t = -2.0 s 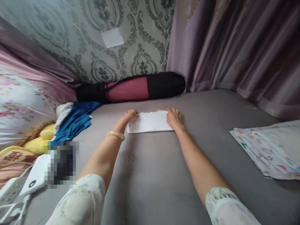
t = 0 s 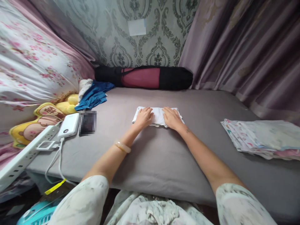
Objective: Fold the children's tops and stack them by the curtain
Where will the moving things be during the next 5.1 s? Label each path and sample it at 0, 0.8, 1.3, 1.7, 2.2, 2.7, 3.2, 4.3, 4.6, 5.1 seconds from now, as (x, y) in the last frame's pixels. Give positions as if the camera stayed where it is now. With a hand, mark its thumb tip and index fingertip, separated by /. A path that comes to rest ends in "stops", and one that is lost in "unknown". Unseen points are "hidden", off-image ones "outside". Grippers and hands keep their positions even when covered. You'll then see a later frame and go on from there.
left hand: (152, 114)/(153, 110) (156, 114)/(153, 109) (152, 112)/(147, 109) (147, 113)/(143, 108) (147, 110)/(143, 104) (149, 113)/(147, 109) unknown
right hand: (165, 115)/(162, 110) (159, 114)/(159, 109) (165, 113)/(167, 109) (169, 113)/(172, 109) (170, 111)/(171, 105) (168, 113)/(169, 109) unknown

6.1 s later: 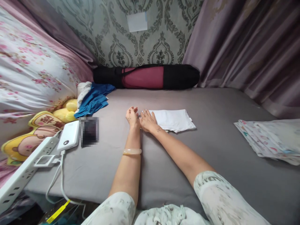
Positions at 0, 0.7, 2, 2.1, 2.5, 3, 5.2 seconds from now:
white folded children's top: (167, 120) (167, 120) (166, 121) (165, 121) (165, 121) (166, 121) (258, 121)
left hand: (131, 109)/(134, 107) (137, 108)/(139, 106) (157, 116)/(156, 112) (156, 117)/(154, 112) (156, 117)/(153, 113) (165, 119)/(161, 113) unknown
right hand: (139, 118)/(140, 113) (155, 116)/(155, 111) (177, 115)/(179, 110) (177, 115)/(179, 111) (177, 116)/(179, 111) (167, 118)/(169, 111) outside

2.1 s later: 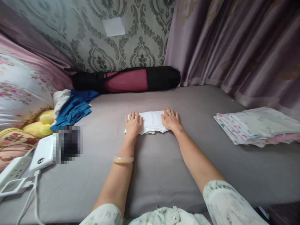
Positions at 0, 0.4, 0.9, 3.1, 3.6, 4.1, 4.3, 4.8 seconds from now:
white folded children's top: (152, 122) (152, 122) (152, 122) (230, 113) (276, 118) (261, 120) (261, 122) (260, 123)
left hand: (142, 118)/(140, 114) (142, 119)/(139, 115) (151, 120)/(147, 114) unknown
right hand: (163, 115)/(165, 110) (163, 115)/(165, 111) (153, 119)/(154, 112) (270, 103)/(264, 106) outside (293, 117)/outside (284, 118)/(299, 112) (279, 114)/(292, 114)

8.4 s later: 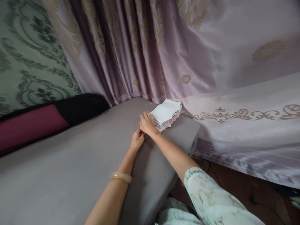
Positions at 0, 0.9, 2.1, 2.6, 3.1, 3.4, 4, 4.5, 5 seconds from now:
blue Pepsi T-shirt: hidden outside outside outside outside outside (22, 180) (55, 170) (64, 167)
left hand: (143, 133)/(146, 133) (30, 181)/(40, 175) outside outside (6, 162)/(14, 165) (67, 150)/(70, 155) (69, 162)/(72, 151) (72, 153)/(78, 146) (86, 147)/(90, 144)
right hand: (142, 121)/(141, 115) (90, 151)/(92, 152) (91, 151)/(92, 152) (90, 152)/(92, 153) (89, 151)/(88, 151) (83, 152)/(75, 145) (87, 139)/(86, 140) (103, 133)/(103, 136) (95, 141)/(91, 143)

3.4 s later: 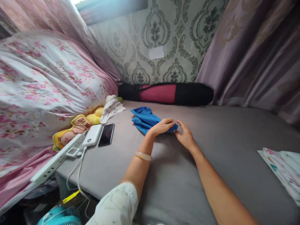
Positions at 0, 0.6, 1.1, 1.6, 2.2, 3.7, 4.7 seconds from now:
blue Pepsi T-shirt: (149, 121) (160, 125) (176, 134) (175, 134) (177, 133) (176, 134) (175, 116)
left hand: (175, 122)/(173, 127) (174, 133)/(177, 126) (182, 130)/(187, 127) (186, 131)/(188, 131) (169, 123)/(168, 125) (160, 110)/(158, 109) unknown
right hand: (177, 131)/(175, 122) (190, 125)/(187, 125) (211, 132)/(206, 134) (195, 132)/(189, 130) (199, 126)/(199, 130) (201, 121)/(202, 120) (226, 56)/(228, 55)

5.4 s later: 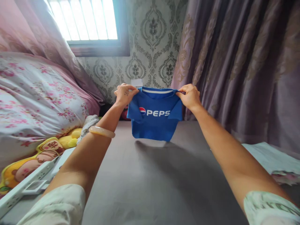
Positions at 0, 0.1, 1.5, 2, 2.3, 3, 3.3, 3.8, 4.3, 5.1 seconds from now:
blue Pepsi T-shirt: (155, 117) (156, 119) (157, 162) (157, 173) (157, 175) (156, 163) (156, 165) (155, 165) (154, 161) (154, 160)
left hand: (138, 90)/(136, 90) (138, 90)/(136, 91) (137, 107)/(137, 106) (144, 132)/(144, 133) (144, 132)/(144, 133) (144, 128)/(144, 129) (145, 129)/(145, 131) (146, 129)/(145, 129) (139, 130)/(135, 134) (141, 134)/(138, 133)
right hand: (175, 93)/(176, 94) (175, 94)/(176, 95) (179, 108)/(178, 109) (170, 135)/(171, 136) (169, 135)/(170, 136) (166, 130)/(166, 131) (164, 131)/(163, 131) (163, 130)/(163, 131) (174, 132)/(177, 137) (174, 137)/(176, 137)

